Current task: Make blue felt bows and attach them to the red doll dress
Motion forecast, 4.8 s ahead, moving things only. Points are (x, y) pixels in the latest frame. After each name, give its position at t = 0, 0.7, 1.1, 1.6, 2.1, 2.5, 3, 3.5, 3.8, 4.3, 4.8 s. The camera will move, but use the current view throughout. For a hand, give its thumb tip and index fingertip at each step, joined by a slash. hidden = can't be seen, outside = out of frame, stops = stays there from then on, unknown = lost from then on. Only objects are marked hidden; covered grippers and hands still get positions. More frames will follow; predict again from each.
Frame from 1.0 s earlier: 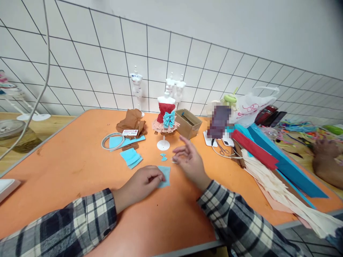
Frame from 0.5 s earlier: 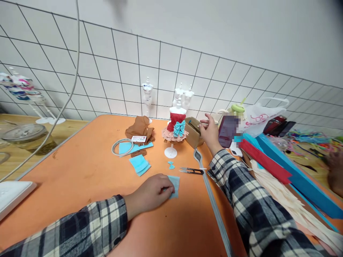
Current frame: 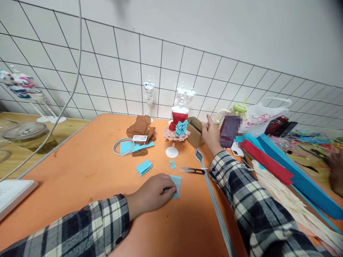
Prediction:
light blue felt square: (175, 186) (176, 209) (176, 209) (176, 209) (176, 209) (176, 209) (182, 205) (177, 187) (178, 180) stops
left hand: (172, 189)/(175, 196) (172, 171)/(173, 168) (171, 171)/(169, 169) (169, 171)/(167, 174) (175, 179)/(172, 189) (176, 182)/(173, 188) (169, 217)/(171, 217) (161, 177)/(167, 179) (172, 194)/(172, 194) (171, 189)/(171, 193) (171, 187)/(171, 191)
right hand: (203, 125)/(206, 116) (180, 197)/(174, 163) (176, 201)/(171, 165) (176, 194)/(170, 166) (175, 183)/(171, 179) (178, 182)/(176, 184) (185, 176)/(191, 149) (179, 193)/(177, 159) (179, 189)/(176, 159) (177, 189)/(172, 162) (177, 188)/(171, 165)

